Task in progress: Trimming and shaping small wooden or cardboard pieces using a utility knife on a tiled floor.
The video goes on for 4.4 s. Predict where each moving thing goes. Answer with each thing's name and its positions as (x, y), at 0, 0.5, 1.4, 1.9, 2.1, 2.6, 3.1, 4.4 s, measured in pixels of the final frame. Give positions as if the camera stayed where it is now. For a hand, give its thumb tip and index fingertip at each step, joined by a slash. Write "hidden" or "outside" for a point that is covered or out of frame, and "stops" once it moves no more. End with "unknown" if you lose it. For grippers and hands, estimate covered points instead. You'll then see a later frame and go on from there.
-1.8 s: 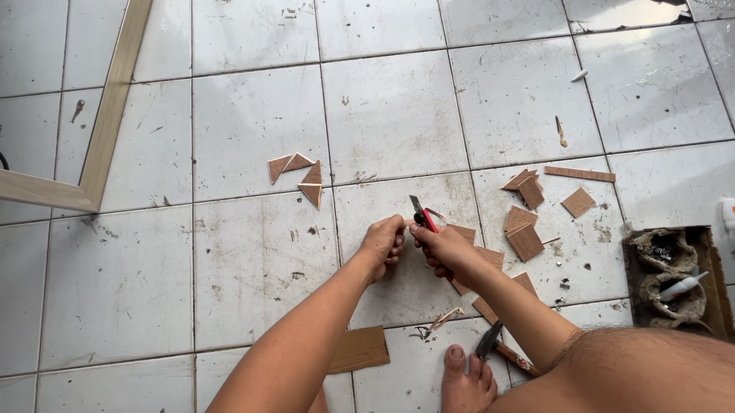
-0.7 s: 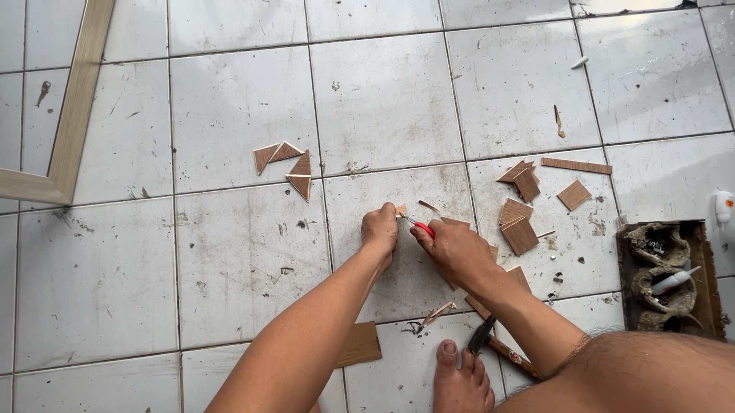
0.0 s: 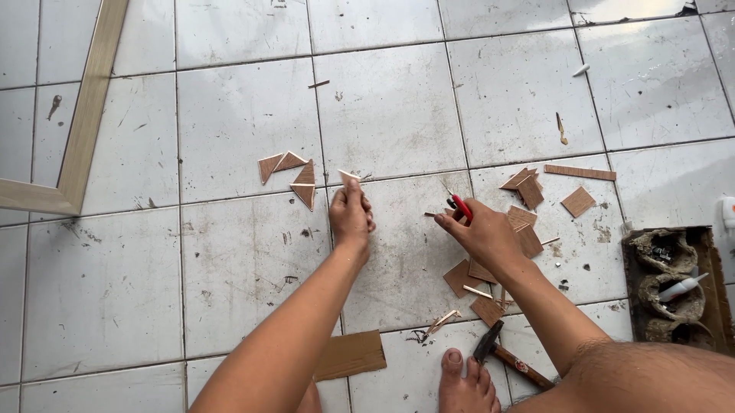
red utility knife: (459, 205) (477, 203) (441, 208) (442, 214) (447, 206) (434, 231) (429, 228) (411, 216)
small plywood triangle: (348, 180) (291, 159) stops
small plywood triangle: (468, 225) (471, 222) (420, 221) (418, 221) (421, 208) (399, 210) (398, 210) (390, 208)
left hand: (353, 183)/(361, 196) (433, 226)/(422, 196) (411, 210)/(417, 236) (412, 206)/(415, 224) (411, 207)/(411, 231) (393, 209)/(387, 223) (392, 209)/(388, 223) (385, 207)/(373, 221)
right hand: (438, 219)/(453, 222) (462, 230)/(471, 217) (423, 223)/(427, 221) (420, 224)/(422, 216) (420, 215)/(423, 212) (427, 228)/(436, 245) (421, 230)/(434, 244) (405, 215)/(423, 226)

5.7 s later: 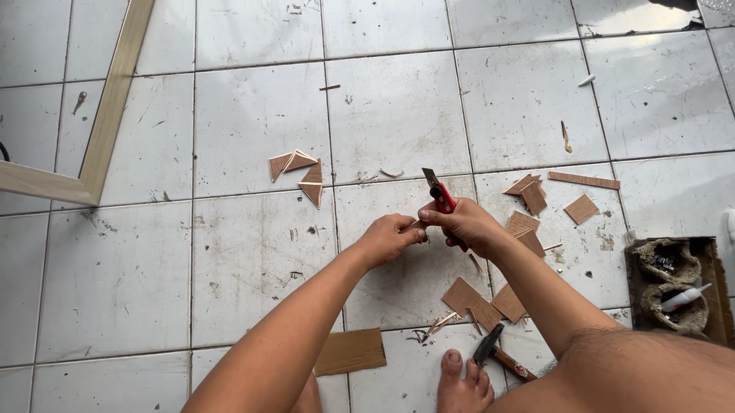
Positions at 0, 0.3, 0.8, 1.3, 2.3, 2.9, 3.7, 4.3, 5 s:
red utility knife: (442, 200) (441, 198) (429, 228) (435, 230) (429, 224) (420, 214) (539, 231) (573, 216) (459, 193)
small plywood triangle: (415, 225) (390, 209) (406, 215) (405, 210) (408, 208) (404, 208) (297, 160) stops
plywood square cut into a triangle: (531, 243) (531, 243) (531, 243) (531, 243) (531, 243) (531, 243) (531, 243) (543, 250) (421, 208)
left hand: (424, 236)/(419, 240) (388, 213)/(394, 216) (395, 205)/(406, 226) (396, 205)/(402, 216) (396, 204)/(403, 216) (395, 205)/(402, 217) (386, 167)/(384, 180) (495, 312)/(500, 274) (422, 266)/(416, 255)
right hand: (422, 218)/(426, 217) (426, 203)/(425, 223) (428, 224)/(430, 243) (429, 228)/(437, 246) (424, 222)/(433, 246) (416, 212)/(430, 233) (519, 259)/(547, 237) (551, 249)/(565, 242) (439, 208)/(443, 208)

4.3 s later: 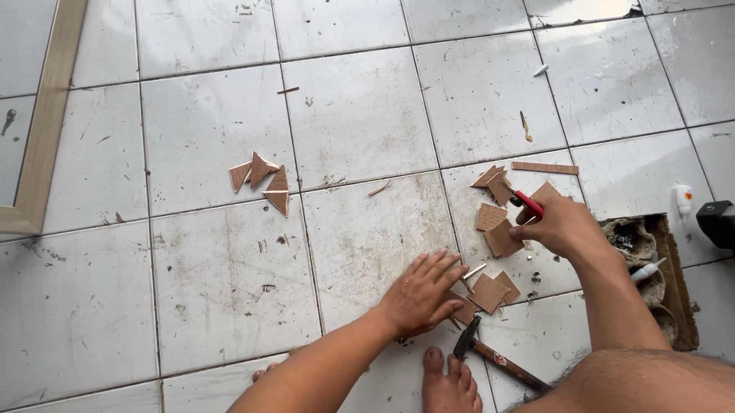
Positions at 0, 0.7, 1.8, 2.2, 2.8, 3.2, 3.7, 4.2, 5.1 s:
red utility knife: (528, 203) (422, 189) (379, 202) (413, 253) (398, 206) (385, 200) (398, 222) (441, 213) (421, 209)
plywood square cut into a triangle: (503, 239) (385, 206) (375, 196) (374, 201) (380, 205) (382, 197) (383, 201) (391, 205) (382, 201)
left hand: (462, 302)/(465, 265) (390, 263)/(384, 253) (371, 209)/(360, 206) (371, 213)/(367, 206) (364, 224)/(370, 205) (374, 211)/(367, 211) (378, 212)/(369, 208) (387, 199)/(387, 198) (378, 204)/(377, 197)
right hand: (511, 236)/(523, 229) (403, 205)/(407, 205) (386, 214)/(395, 222) (419, 268)/(430, 273) (399, 219)/(404, 231) (388, 213)/(398, 218) (405, 236)/(414, 244) (422, 231)/(430, 221) (392, 207)/(399, 205)

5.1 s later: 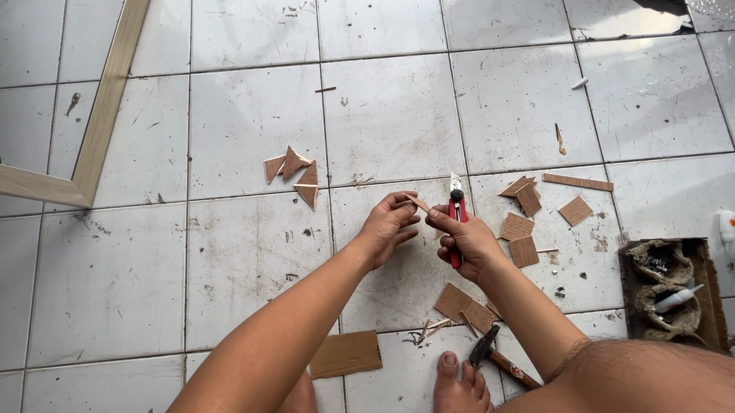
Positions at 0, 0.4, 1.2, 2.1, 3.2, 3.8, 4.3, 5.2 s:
red utility knife: (457, 213) (428, 216) (417, 234) (413, 233) (407, 219) (410, 227) (439, 225) (416, 235)
plywood square cut into a triangle: (418, 203) (399, 212) (388, 214) (389, 214) (390, 210) (392, 215) (398, 233) (392, 214)
left hand: (412, 206)/(411, 199) (393, 204)/(399, 223) (378, 211)/(387, 220) (380, 214)/(388, 222) (382, 211)/(392, 219) (384, 216)/(393, 225) (396, 224)/(393, 239) (384, 213)/(388, 227)
right hand: (427, 209)/(435, 208) (417, 217)/(419, 236) (418, 239)/(429, 250) (411, 234)/(425, 252) (405, 220)/(422, 242) (407, 226)/(420, 252) (427, 225)/(422, 244) (415, 238)/(430, 251)

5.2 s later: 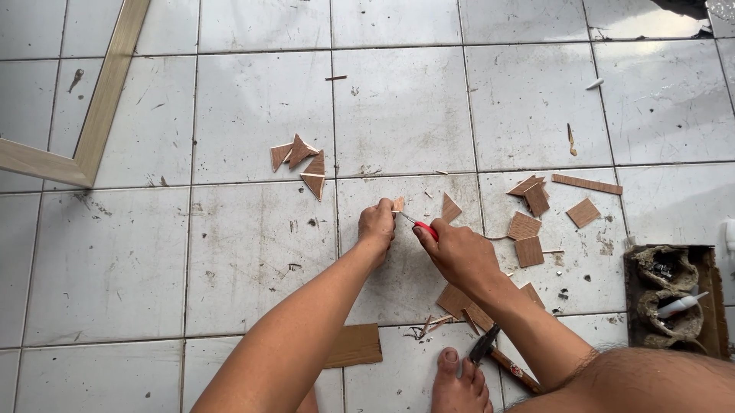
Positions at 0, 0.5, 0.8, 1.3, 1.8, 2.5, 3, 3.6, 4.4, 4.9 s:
red utility knife: (423, 227) (421, 223) (421, 225) (411, 213) (418, 221) (460, 171) (462, 200) (432, 226) (427, 226) (425, 225)
plywood square cut into a triangle: (399, 205) (398, 203) (399, 206) (393, 201) (399, 208) (329, 174) (299, 162) stops
small plywood triangle: (450, 208) (450, 208) (450, 208) (450, 208) (450, 208) (450, 208) (440, 214) (403, 203) stops
left hand: (390, 204)/(394, 218) (392, 206)/(400, 219) (391, 207)/(399, 220) (390, 211)/(398, 223) (390, 207)/(397, 219) (347, 179)/(353, 185) (423, 208)/(420, 220) (394, 204)/(387, 214) stops
right hand: (422, 229)/(435, 243) (418, 226)/(434, 242) (417, 227)/(432, 244) (420, 225)/(436, 244) (415, 216)/(432, 236) (443, 189)/(459, 176) (444, 209)/(445, 221) (428, 227)/(433, 234) (423, 227)/(433, 237) (419, 226)/(431, 237)

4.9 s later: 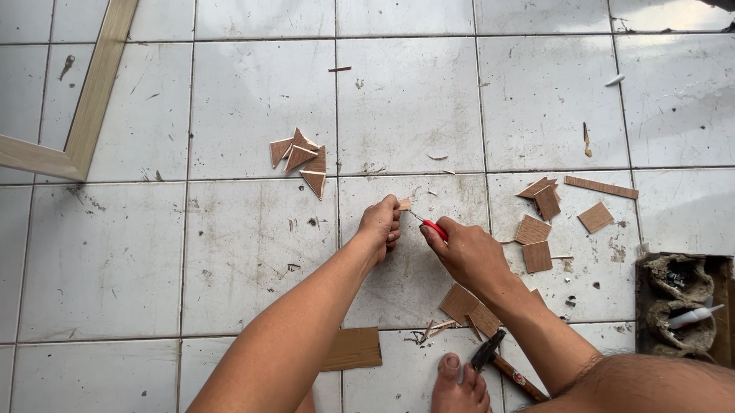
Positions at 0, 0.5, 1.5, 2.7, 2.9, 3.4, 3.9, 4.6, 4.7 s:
red utility knife: (432, 227) (424, 220) (447, 202) (424, 230) (421, 229) (436, 240) (581, 259) (504, 210) (470, 205)
small plywood triangle: (404, 205) (400, 204) (423, 228) (400, 214) (400, 215) (373, 190) (342, 167) stops
plywood square: (537, 257) (537, 257) (537, 257) (537, 257) (537, 257) (537, 257) (562, 270) (470, 232) (438, 220)
left hand: (398, 205)/(389, 214) (398, 203)/(389, 211) (417, 214)/(414, 229) (391, 211)/(399, 218) (391, 211)/(399, 218) (364, 184)/(377, 199) (420, 160)/(412, 147) (463, 321)/(459, 296) (425, 279)/(418, 268)
right hand: (425, 228)/(437, 240) (424, 222)/(435, 234) (434, 214)/(441, 227) (419, 234)/(430, 253) (417, 230)/(427, 249) (438, 243)/(447, 262) (555, 272)/(582, 272) (492, 221)/(487, 226) (457, 218)/(452, 223)

